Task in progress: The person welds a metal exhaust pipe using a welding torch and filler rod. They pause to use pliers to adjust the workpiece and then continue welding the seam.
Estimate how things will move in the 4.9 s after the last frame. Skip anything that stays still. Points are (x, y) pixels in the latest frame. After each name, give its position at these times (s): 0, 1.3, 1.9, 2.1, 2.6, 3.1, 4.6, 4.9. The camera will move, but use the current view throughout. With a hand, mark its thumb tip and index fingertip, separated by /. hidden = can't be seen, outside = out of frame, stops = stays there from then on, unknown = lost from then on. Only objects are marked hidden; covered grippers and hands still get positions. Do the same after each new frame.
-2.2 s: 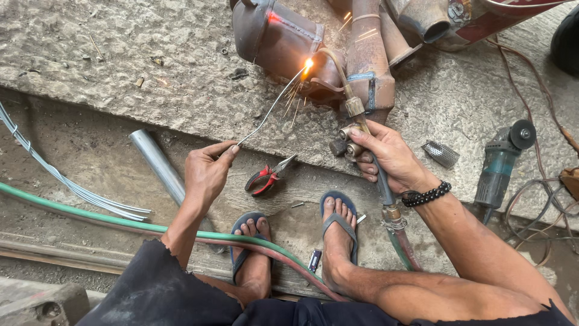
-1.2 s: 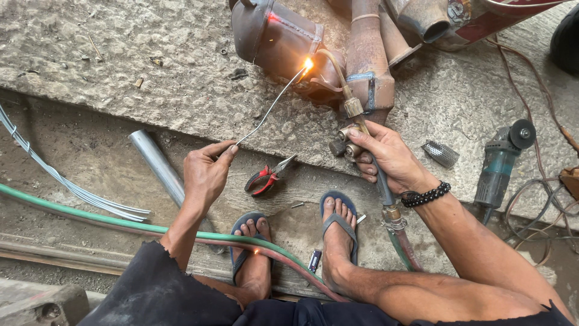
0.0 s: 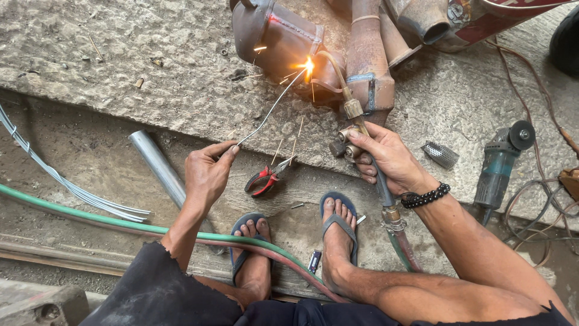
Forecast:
gas welding torch with hoses: (359, 128) (427, 179) (419, 176) stops
short thin filler rod: (264, 120) (114, 130) stops
red-handled pliers: (271, 177) (274, 174) (199, 103) (172, 11) outside (218, 1) (133, 59) (204, 188)
dark grey flanged exhaust converter: (282, 43) (282, 43) (282, 43) (282, 43) (282, 43) (287, 47) (261, 81) (261, 81)
left hand: (234, 151)/(237, 144) (261, 187)/(261, 174) (207, 104)/(216, 120) (170, 17)/(176, 35) outside outside (133, 61)/(119, 83) (207, 211)/(215, 200)
right hand: (349, 133)/(346, 132) (418, 181)/(426, 172) (409, 175)/(423, 170) (410, 175)/(423, 170) (411, 176)/(421, 171) (408, 173)/(418, 170) (413, 175)/(420, 169) (413, 178)/(422, 170)

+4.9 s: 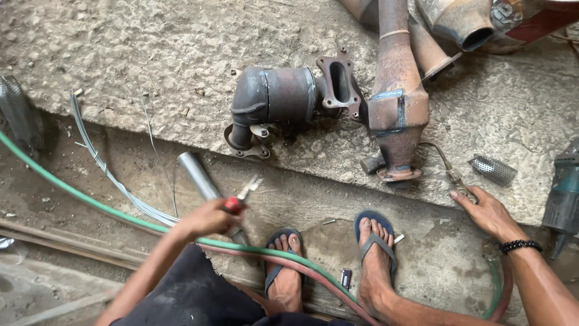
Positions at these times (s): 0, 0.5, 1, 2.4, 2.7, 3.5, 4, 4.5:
red-handled pliers: (237, 202) (268, 199) (267, 207) (266, 203) (256, 189) (249, 152) (261, 119) (275, 113)
dark grey flanged exhaust converter: (286, 95) (286, 95) (286, 95) (286, 95) (286, 95) (274, 88) (277, 75) (292, 72)
left hand: (239, 224)/(247, 213) (274, 193)/(254, 181) (247, 156)/(256, 159) (267, 219)/(278, 206) (256, 214)/(267, 190) (250, 146)/(258, 160) (255, 106)/(260, 133) (270, 99)/(271, 129)

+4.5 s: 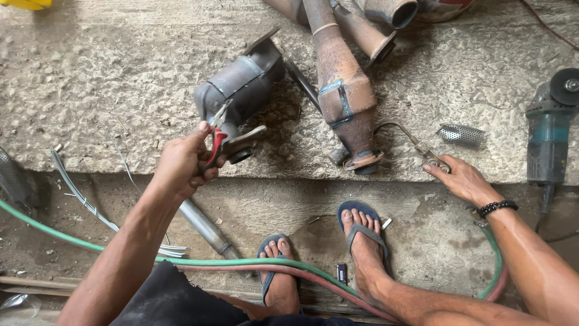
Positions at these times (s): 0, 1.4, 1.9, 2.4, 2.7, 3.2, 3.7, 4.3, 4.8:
gas welding torch with hoses: (438, 164) (437, 163) (469, 164) (482, 207) (450, 208) (393, 186) (393, 207) (369, 228) (367, 229)
red-handled pliers: (216, 133) (251, 142) (239, 220) (246, 221) stops
dark grey flanged exhaust converter: (239, 89) (279, 96) (270, 99) stops
small dark lighter: (342, 273) (342, 273) (342, 273) (342, 273) (334, 260) (316, 231) (292, 191) (268, 184) (263, 186)
left hand: (206, 122)/(213, 149) (243, 148)/(262, 157) (240, 235)/(247, 227) (283, 223)/(280, 224) (341, 287)/(349, 289) (343, 257)/(340, 251) (303, 207)/(307, 197) (258, 169)/(279, 184) (254, 172)/(274, 191)
right hand: (427, 166)/(438, 155) (425, 164)/(437, 154) (455, 172)/(461, 160) (490, 215)/(465, 207) (451, 228)/(431, 198) (381, 204)/(383, 201) (380, 220)/(365, 203) (352, 244)/(352, 235) (351, 245)/(350, 237)

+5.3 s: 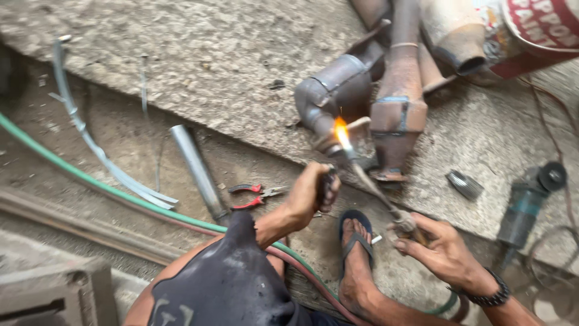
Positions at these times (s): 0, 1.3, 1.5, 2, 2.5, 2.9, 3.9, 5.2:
gas welding torch with hoses: (413, 234) hidden hidden hidden (444, 130) (433, 128) (425, 124) (424, 122)
small dark lighter: (327, 186) hidden hidden (298, 254) stops
bundle of filler wires: (95, 149) (111, 167) (95, 146) (134, 107) (205, 35) stops
long thin filler rod: hidden hidden (52, 53) (82, 31) outside (270, 70) (312, 67) (304, 66)
left hand: (328, 171)/(333, 192) (57, 95)/(65, 90) (36, 71)/(41, 73) unknown

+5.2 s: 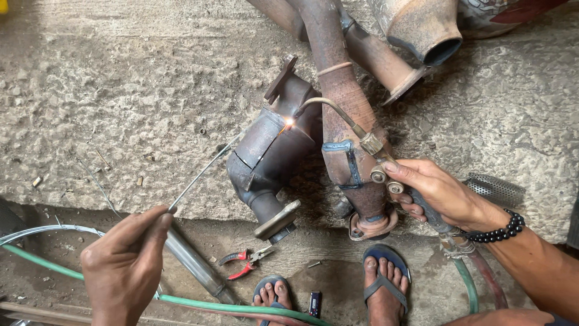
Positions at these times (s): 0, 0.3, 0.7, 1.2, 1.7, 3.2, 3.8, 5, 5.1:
long thin filler rod: (201, 175) (218, 167) (219, 166) (220, 165) (221, 165) (219, 164) (219, 164) (213, 170) (213, 169)

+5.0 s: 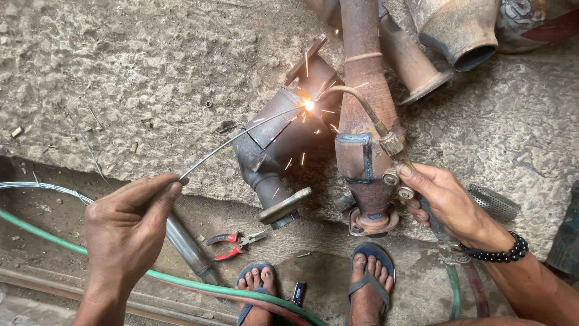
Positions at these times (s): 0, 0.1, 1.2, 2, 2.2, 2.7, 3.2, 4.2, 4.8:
right hand: (402, 172)/(401, 191) (403, 172)/(400, 191) (401, 174)/(397, 193) (401, 175)/(398, 192) (401, 174)/(398, 191) (401, 176)/(393, 190) (399, 177)/(397, 194) (395, 179)/(394, 197) (393, 180)/(392, 197)

